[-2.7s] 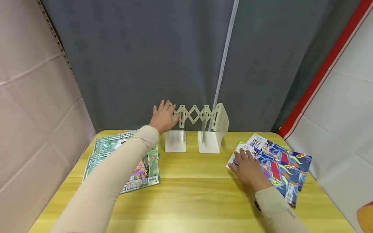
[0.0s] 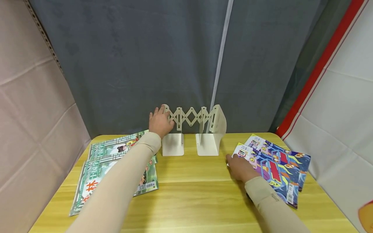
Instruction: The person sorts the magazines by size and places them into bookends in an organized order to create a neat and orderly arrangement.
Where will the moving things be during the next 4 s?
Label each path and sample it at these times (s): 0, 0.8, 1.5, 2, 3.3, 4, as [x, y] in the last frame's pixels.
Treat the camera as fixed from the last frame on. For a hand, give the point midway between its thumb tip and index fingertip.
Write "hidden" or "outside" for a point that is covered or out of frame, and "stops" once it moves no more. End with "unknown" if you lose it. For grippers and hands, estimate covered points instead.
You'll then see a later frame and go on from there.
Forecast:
blue and purple cartoon magazine: [270, 173] [270, 172] [271, 172] [269, 172] [230, 133] [226, 139]
right hand: [229, 166] [231, 164] [234, 163] [234, 159] [233, 147] [231, 140]

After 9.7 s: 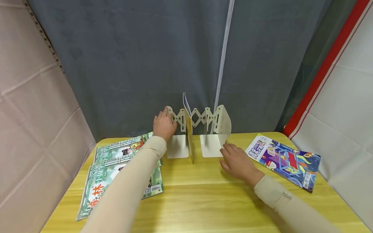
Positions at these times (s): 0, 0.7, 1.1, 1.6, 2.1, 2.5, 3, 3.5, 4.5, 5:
right hand: [222, 156] [247, 148] [246, 151] stops

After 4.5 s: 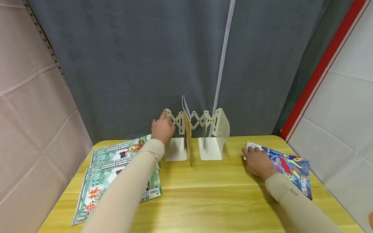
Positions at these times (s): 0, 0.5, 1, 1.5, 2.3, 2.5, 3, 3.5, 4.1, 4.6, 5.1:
blue and purple cartoon magazine: [283, 166] [280, 166] [275, 166] [274, 167] [273, 168] [272, 169] [270, 170] [269, 171] [267, 172] [228, 152] [220, 148]
right hand: [246, 157] [245, 156] [242, 155] [243, 155] [240, 158] [240, 159] [238, 164] [237, 166] [235, 169] [232, 167] [226, 166]

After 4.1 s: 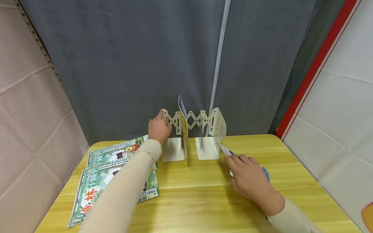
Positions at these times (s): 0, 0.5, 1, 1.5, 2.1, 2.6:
blue and purple cartoon magazine: [263, 171] [225, 151] [216, 148] [213, 147] [209, 147] [210, 150]
right hand: [232, 168] [229, 166] [223, 166] [222, 161] [217, 155] [218, 149]

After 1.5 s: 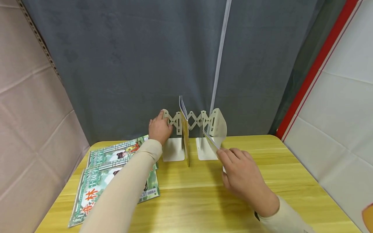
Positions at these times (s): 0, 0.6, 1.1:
right hand: [222, 161] [218, 155] [218, 149]

